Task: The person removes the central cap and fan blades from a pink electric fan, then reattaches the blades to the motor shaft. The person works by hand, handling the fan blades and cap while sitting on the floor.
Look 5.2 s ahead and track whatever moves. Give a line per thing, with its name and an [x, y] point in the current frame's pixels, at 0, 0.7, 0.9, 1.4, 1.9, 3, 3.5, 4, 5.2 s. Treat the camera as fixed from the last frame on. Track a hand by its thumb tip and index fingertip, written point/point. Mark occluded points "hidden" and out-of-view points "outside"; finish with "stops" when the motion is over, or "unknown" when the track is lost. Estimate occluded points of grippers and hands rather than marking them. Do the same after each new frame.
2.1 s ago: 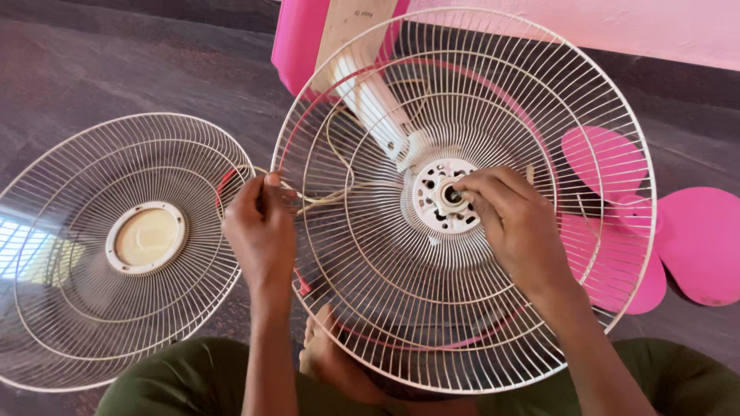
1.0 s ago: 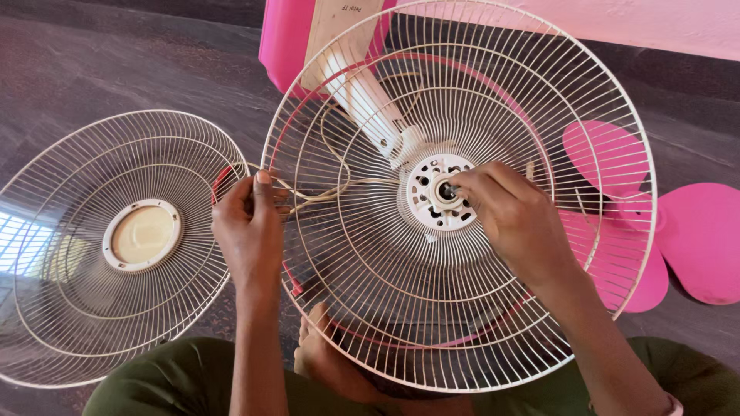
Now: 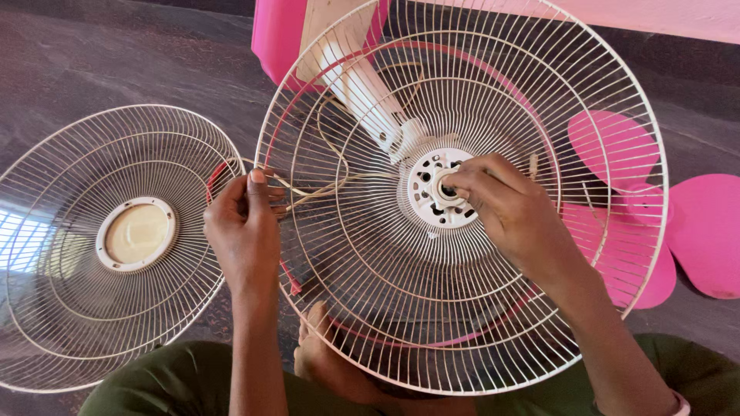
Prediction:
left hand: [258, 173]/[273, 179] [260, 177]/[274, 184] [255, 176]/[270, 182] [256, 177]/[271, 183] [268, 182]/[269, 191] [448, 212]/[431, 170] stops
right hand: [462, 198]/[446, 183] [452, 198]/[458, 187] [452, 203]/[471, 178] [446, 194]/[467, 189] [447, 197]/[455, 187] [461, 196]/[459, 182] [460, 194]/[460, 182] [462, 197]/[458, 180] [466, 198]/[458, 173]

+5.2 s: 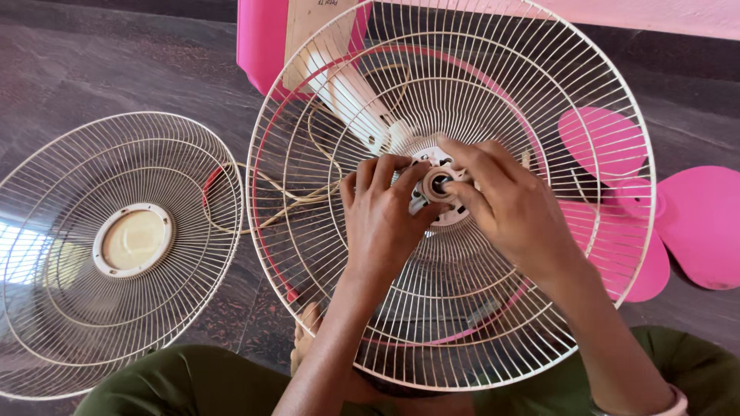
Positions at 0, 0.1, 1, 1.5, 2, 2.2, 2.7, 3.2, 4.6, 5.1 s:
right hand: [456, 194]/[448, 169] [461, 195]/[438, 180] [448, 199]/[455, 172] [441, 192]/[467, 175] [443, 187]/[463, 187] [460, 195]/[453, 171] [453, 198]/[458, 172] [445, 192]/[467, 178] [447, 192]/[455, 183] [459, 199]/[448, 181]

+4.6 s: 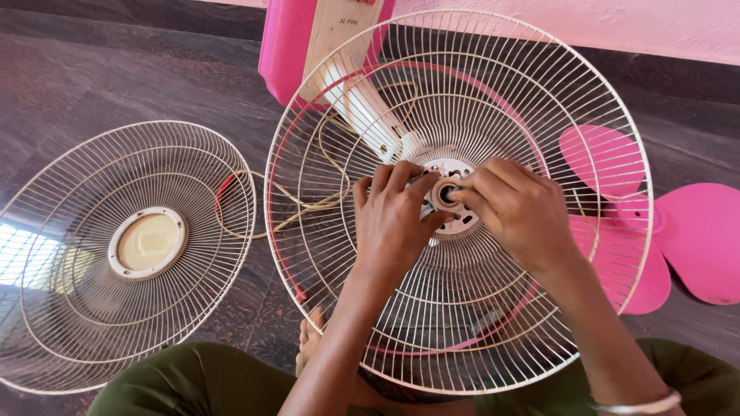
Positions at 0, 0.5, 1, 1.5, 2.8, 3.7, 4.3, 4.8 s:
left hand: [447, 221]/[434, 177] [441, 223]/[434, 172] [438, 226]/[431, 165] [440, 229]/[432, 162] [434, 232]/[424, 169] [436, 233]/[436, 181] stops
right hand: [454, 197]/[462, 188] [466, 203]/[456, 186] [466, 207]/[450, 189] [463, 206]/[458, 184] [459, 210]/[471, 194] [463, 216]/[445, 196] [453, 221]/[458, 196] [455, 217]/[438, 190]

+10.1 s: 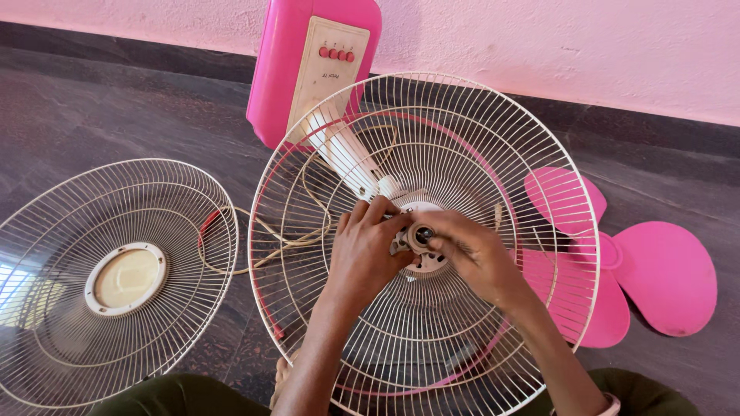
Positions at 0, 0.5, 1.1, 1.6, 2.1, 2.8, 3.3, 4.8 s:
left hand: [415, 265]/[409, 217] [416, 261]/[412, 217] [415, 266]/[412, 217] [415, 265]/[412, 219] [419, 265]/[413, 216] [416, 263]/[408, 217] [414, 262]/[412, 215] [424, 240]/[416, 214]
right hand: [435, 243]/[424, 215] [419, 247]/[430, 238] [426, 244]/[423, 232] [454, 229]/[440, 201] [422, 243]/[424, 223] [427, 244]/[418, 226] [430, 239]/[426, 224] [431, 239]/[425, 222]

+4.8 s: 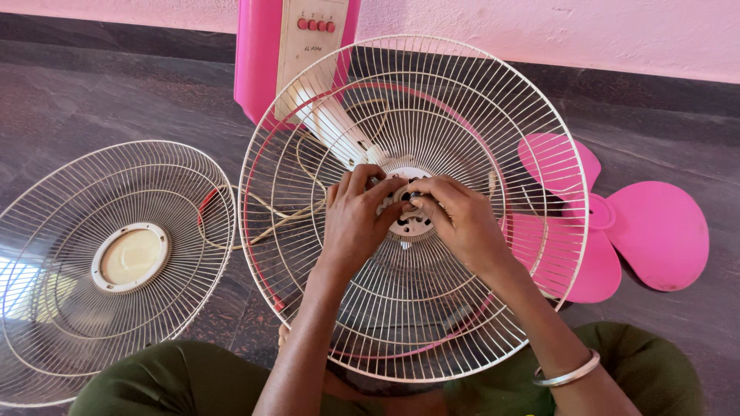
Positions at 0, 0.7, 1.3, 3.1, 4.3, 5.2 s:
pink three-blade fan propeller: [591, 213] [591, 213] [585, 208] [699, 86] [435, 177] [430, 188]
right hand: [416, 204]/[410, 188] [537, 164]/[530, 151] [602, 228]/[608, 226] [725, 197]/[718, 186] [450, 218]/[471, 155] [413, 229]/[420, 159]

